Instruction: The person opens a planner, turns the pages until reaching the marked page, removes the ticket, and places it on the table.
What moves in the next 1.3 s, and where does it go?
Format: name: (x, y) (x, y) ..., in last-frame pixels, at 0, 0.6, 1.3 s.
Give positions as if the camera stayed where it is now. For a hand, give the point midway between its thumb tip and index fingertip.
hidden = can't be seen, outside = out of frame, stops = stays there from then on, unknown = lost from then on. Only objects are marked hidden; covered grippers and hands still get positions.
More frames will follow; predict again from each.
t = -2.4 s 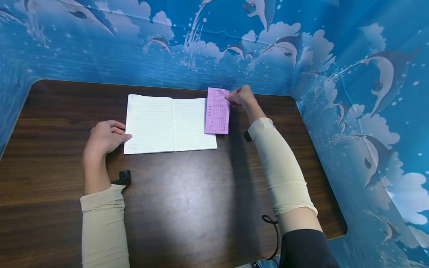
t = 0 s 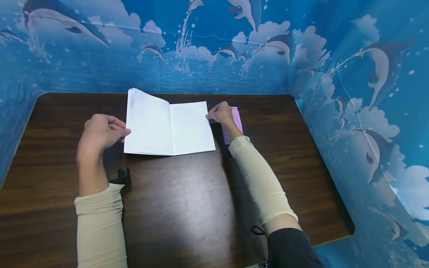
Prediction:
green-covered lined notebook: (170, 127) (186, 126) (191, 127)
left hand: (122, 131) (174, 115) (212, 129)

